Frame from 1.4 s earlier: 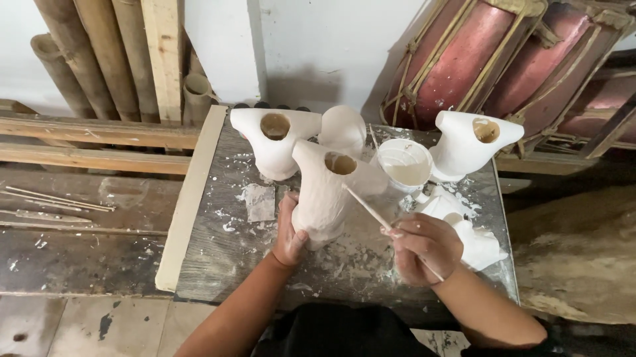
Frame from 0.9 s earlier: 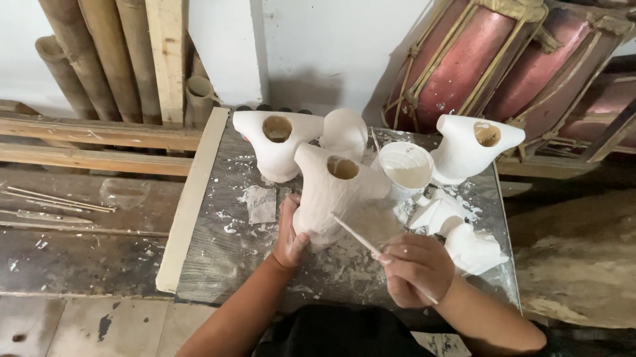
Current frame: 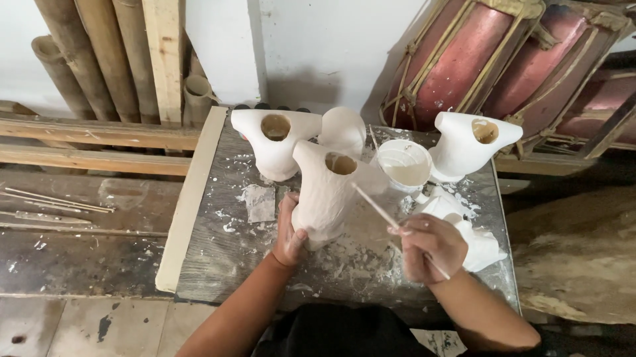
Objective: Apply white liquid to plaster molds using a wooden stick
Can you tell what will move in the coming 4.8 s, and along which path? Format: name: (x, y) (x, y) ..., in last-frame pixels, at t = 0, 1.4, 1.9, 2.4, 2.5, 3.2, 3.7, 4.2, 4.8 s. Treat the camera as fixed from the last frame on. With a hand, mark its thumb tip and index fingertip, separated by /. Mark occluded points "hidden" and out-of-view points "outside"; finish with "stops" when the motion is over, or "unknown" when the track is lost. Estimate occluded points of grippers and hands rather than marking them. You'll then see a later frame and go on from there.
thin wooden stick: (400, 231) (396, 244) (394, 238) (371, 259) (360, 268) (363, 263) (369, 264) (382, 247) (369, 265)
right hand: (404, 238)/(403, 240) (403, 250)/(399, 258) (400, 249)/(396, 245) (376, 272)/(372, 273) (363, 290)/(360, 274) (369, 269)/(365, 273) (372, 272)/(370, 274) (386, 261)/(386, 255) (372, 280)/(370, 272)

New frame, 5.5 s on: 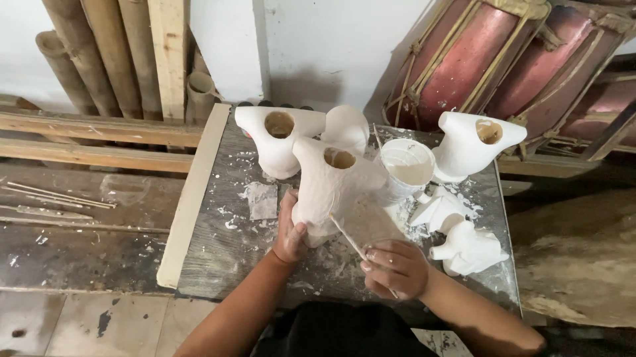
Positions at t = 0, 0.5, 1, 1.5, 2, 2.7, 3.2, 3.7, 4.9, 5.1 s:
thin wooden stick: (365, 258) (369, 261) (363, 262) (371, 258) (393, 232) (397, 238) (399, 226) (389, 244) (382, 237) (363, 264)
left hand: (303, 224)/(307, 199) (305, 225)/(307, 203) (302, 224)/(304, 197) (303, 226)/(307, 199) (303, 228)/(308, 198) (306, 227)/(307, 203) (313, 233)/(310, 196) (313, 233)/(309, 196) (312, 228)/(312, 202) (310, 228)/(312, 201)
right hand: (369, 267)/(370, 272) (371, 272)/(368, 272) (369, 271)/(363, 271) (376, 267)/(367, 264) (400, 245)/(394, 246) (406, 243)/(399, 248) (404, 236)/(396, 239) (391, 246)/(382, 251) (385, 244)/(380, 251) (368, 267)/(361, 271)

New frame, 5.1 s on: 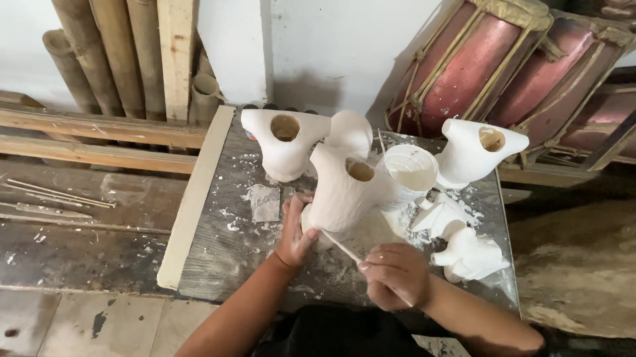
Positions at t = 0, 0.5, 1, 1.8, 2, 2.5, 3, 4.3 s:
white plaster torso mold: (343, 194) (340, 194) (339, 194) (338, 194) (337, 193) (334, 194) (335, 193) (331, 189)
thin wooden stick: (367, 267) (390, 261) (392, 247) (405, 232) (379, 262) (402, 246) (399, 239) (364, 265)
left hand: (314, 230)/(315, 204) (314, 228)/(313, 205) (311, 228)/(312, 203) (313, 234)/(311, 198) (309, 228)/(311, 202) (307, 228)/(309, 204) (307, 229)/(311, 199) (303, 222)/(311, 202)
right hand: (372, 269)/(364, 274) (392, 267)/(389, 272) (397, 254)/(394, 260) (411, 245)/(402, 243) (385, 271)/(378, 272) (413, 254)/(406, 256) (401, 250)/(395, 248) (371, 272)/(362, 270)

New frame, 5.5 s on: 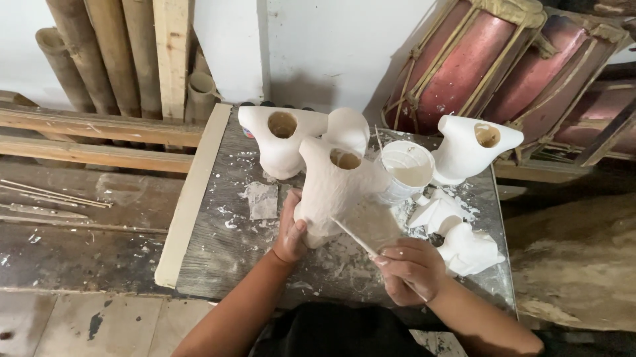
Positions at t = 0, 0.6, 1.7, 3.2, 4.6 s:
white plaster torso mold: (332, 188) (330, 186) (344, 191) (344, 162) (348, 172)
thin wooden stick: (380, 259) (370, 264) (457, 175) (474, 147) (457, 183)
left hand: (304, 222)/(309, 204) (302, 219)/(309, 198) (345, 243)/(307, 195) (360, 216)/(317, 170) (360, 221)/(320, 175)
right hand: (388, 269)/(383, 267) (373, 268)/(368, 273) (480, 172)/(477, 180) (523, 137)/(502, 143) (490, 189)/(474, 185)

